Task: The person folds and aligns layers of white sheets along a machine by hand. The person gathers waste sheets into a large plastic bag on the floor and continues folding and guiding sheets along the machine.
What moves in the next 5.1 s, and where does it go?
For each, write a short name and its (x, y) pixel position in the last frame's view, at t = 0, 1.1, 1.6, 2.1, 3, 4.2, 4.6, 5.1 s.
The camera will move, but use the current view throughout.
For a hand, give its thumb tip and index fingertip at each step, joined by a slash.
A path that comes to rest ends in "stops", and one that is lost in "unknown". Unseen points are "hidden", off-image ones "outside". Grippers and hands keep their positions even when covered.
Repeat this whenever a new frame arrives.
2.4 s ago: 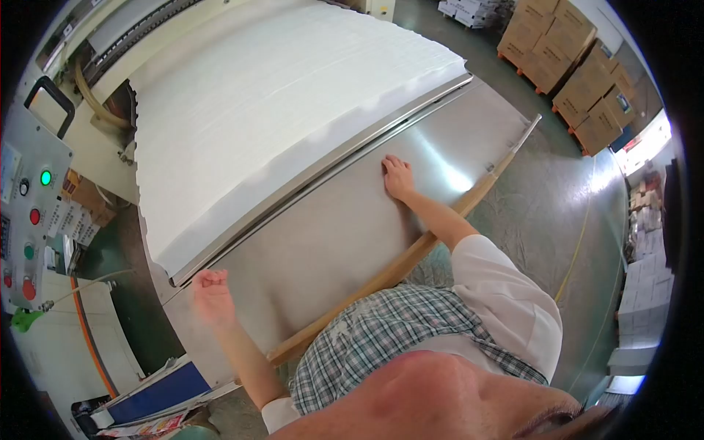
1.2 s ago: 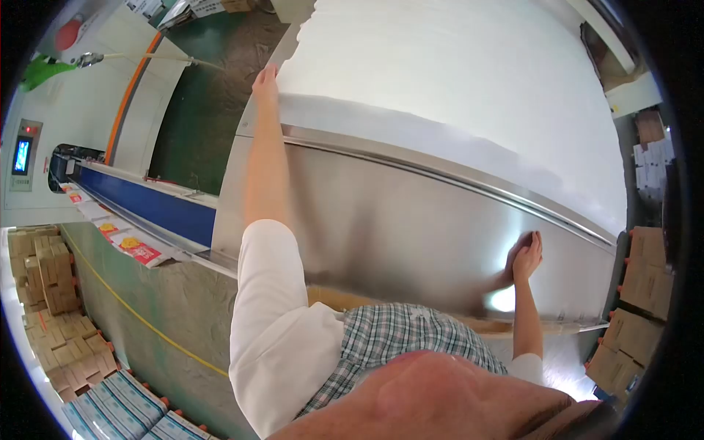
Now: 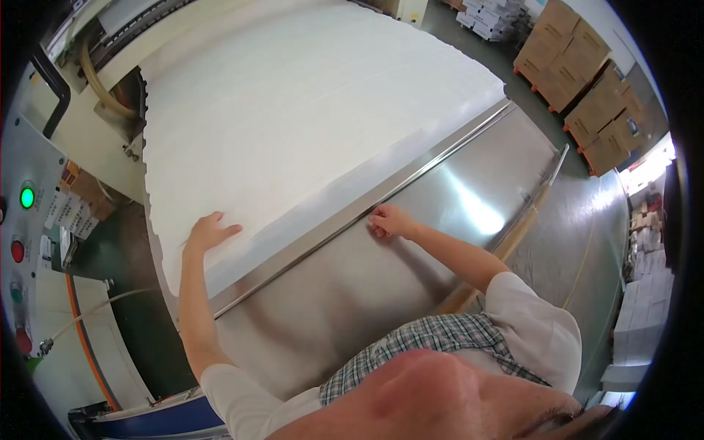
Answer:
long stack of folded white sheets: (341, 170) (342, 163) (361, 152) (375, 165) (409, 218) (402, 255) (383, 242) (372, 233)
left hand: (238, 230)/(221, 222) (259, 252)/(232, 211) (255, 254)/(230, 218) (240, 260)/(222, 231) (245, 351)/(224, 328) (288, 301)/(286, 286) (337, 328)/(331, 320) (250, 361)/(252, 360)
right hand: (372, 219)/(375, 222) (367, 137)/(371, 135) (451, 111)/(437, 96) (487, 99)/(471, 85) (539, 114)/(532, 102) (522, 126)/(514, 121) (512, 154)/(509, 146) (499, 169)/(500, 159)

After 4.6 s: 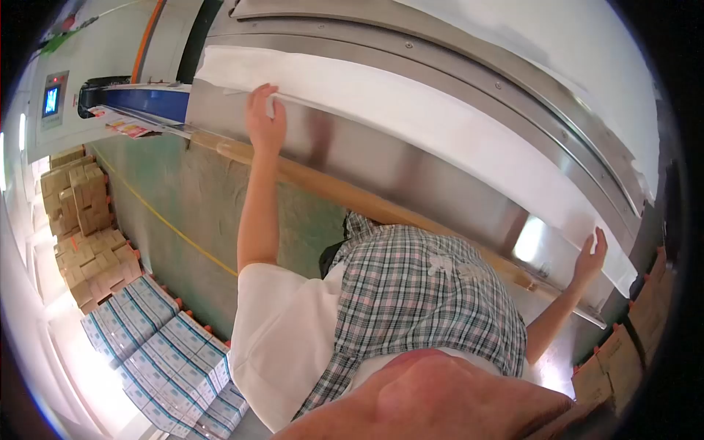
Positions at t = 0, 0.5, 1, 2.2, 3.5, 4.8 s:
long stack of folded white sheets: (435, 123) (391, 108) (364, 90) (464, 167) (408, 159) (59, 119)
left hand: (276, 100)/(277, 89) (231, 86)/(233, 87) (230, 75)/(229, 74) (260, 87)/(251, 84) (269, 145)/(259, 130) (255, 137)/(257, 124)
right hand: (592, 236)/(600, 228) (571, 217)/(582, 215) (571, 220)/(582, 219) (540, 228)/(553, 223) (557, 226)/(554, 205) (396, 90)/(397, 92)

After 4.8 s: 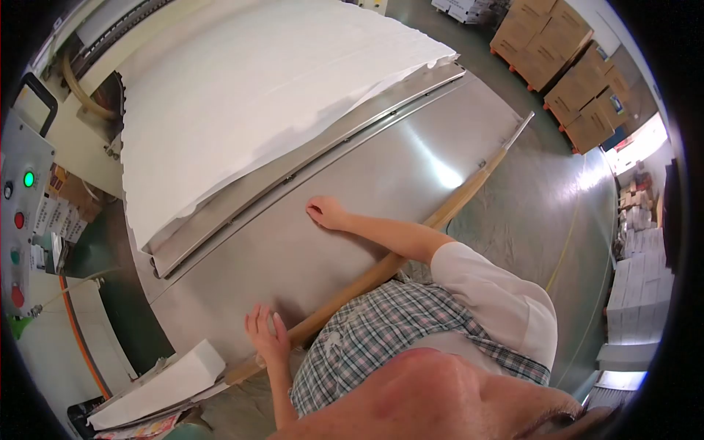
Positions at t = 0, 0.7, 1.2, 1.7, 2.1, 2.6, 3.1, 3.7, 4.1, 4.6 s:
left hand: (276, 317)/(268, 308) (255, 311)/(250, 305) (253, 312)/(249, 306) (252, 312)/(248, 306) (249, 311)/(244, 305) (250, 310)/(246, 305) (139, 337)/(206, 368) (78, 294)/(106, 311) (131, 259)/(132, 258) (129, 238)/(133, 233)
right hand: (309, 209)/(311, 210) (307, 210)/(307, 209) (307, 210)/(308, 208) (306, 210)/(307, 209) (305, 211)/(306, 209) (306, 210)/(305, 208) (304, 211)/(304, 209) (303, 213)/(302, 211) (301, 210)/(303, 212) (307, 158)/(311, 170)

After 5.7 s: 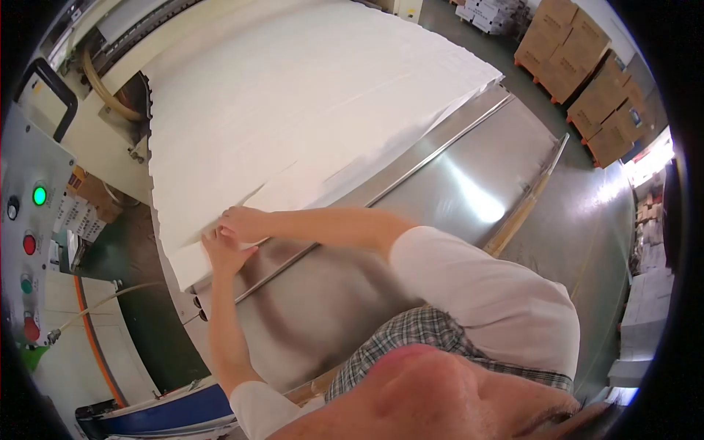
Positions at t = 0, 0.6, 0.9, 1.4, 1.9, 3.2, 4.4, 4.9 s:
long stack of folded white sheets: (324, 170) (343, 162) (352, 153) (374, 153) (382, 134) (425, 266) (384, 216) (378, 235)
left hand: (254, 251)/(229, 221) (257, 239)/(228, 203) (253, 252)/(222, 213) (249, 246)/(224, 217) (211, 235)/(188, 217) (266, 373)/(253, 349) (375, 296)/(364, 284) (207, 333)/(199, 331)
right hand: (223, 232)/(221, 228) (365, 127)/(367, 126) (437, 102)/(431, 94) (485, 94)/(468, 76) (496, 71)/(492, 57) (538, 132)/(523, 131) (373, 264)/(369, 258) (383, 267)/(381, 265)

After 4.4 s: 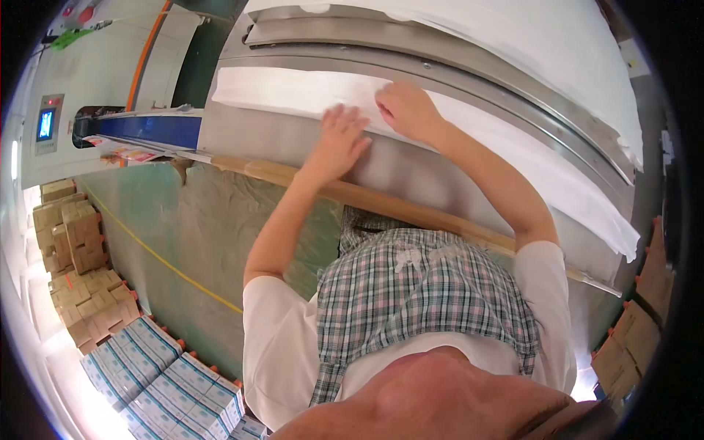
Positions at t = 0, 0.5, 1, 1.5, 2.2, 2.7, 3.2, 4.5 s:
long stack of folded white sheets: (451, 123) (428, 126) (441, 152) (438, 140) (409, 134) (442, 141) (366, 139) (334, 134)
left hand: (360, 138)/(363, 120) (221, 65)/(217, 60) (296, 102)/(292, 106) (300, 104)/(289, 104) (312, 100)/(299, 101) (313, 102)/(300, 101) (496, 177)/(486, 154) (501, 166)/(500, 154)
right hand: (384, 112)/(386, 103) (391, 125)/(391, 121) (477, 170)/(477, 146) (530, 184)/(533, 159) (619, 219)/(622, 217) (599, 184)/(598, 179) (528, 178)/(528, 170) (480, 186)/(473, 177)

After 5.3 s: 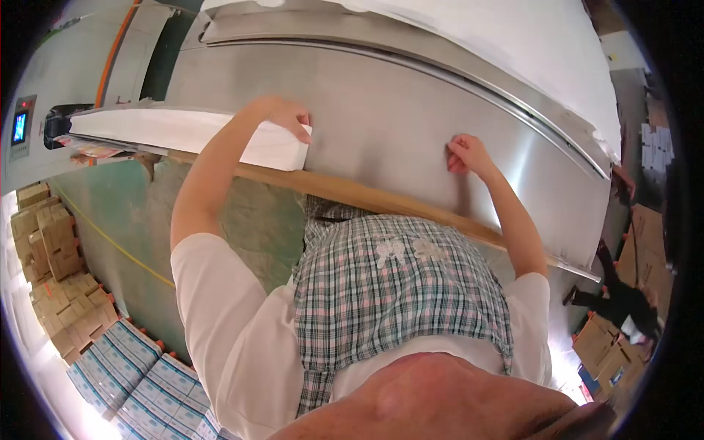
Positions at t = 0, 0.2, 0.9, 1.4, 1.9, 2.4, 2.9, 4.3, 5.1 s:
long stack of folded white sheets: (165, 129) (70, 74) (70, 74) (70, 74) (70, 74) (70, 74) (70, 74) hidden hidden
long stack of folded white sheets: (473, 27) (473, 27) (473, 27) (473, 27) (387, 13) (400, 32) (406, 26) (459, 74) (410, 191)
left hand: (306, 144)/(302, 130) (283, 132)/(284, 125) outside outside outside outside (274, 21)/outside outside (238, 111)/(227, 90)
right hand: (450, 145)/(452, 151) (442, 147)/(449, 151) (424, 146)/(438, 148) (429, 150)/(443, 151) (427, 150)/(444, 149) (391, 86)/(405, 90) outside (612, 139)/(616, 126) (583, 242)/(592, 227)

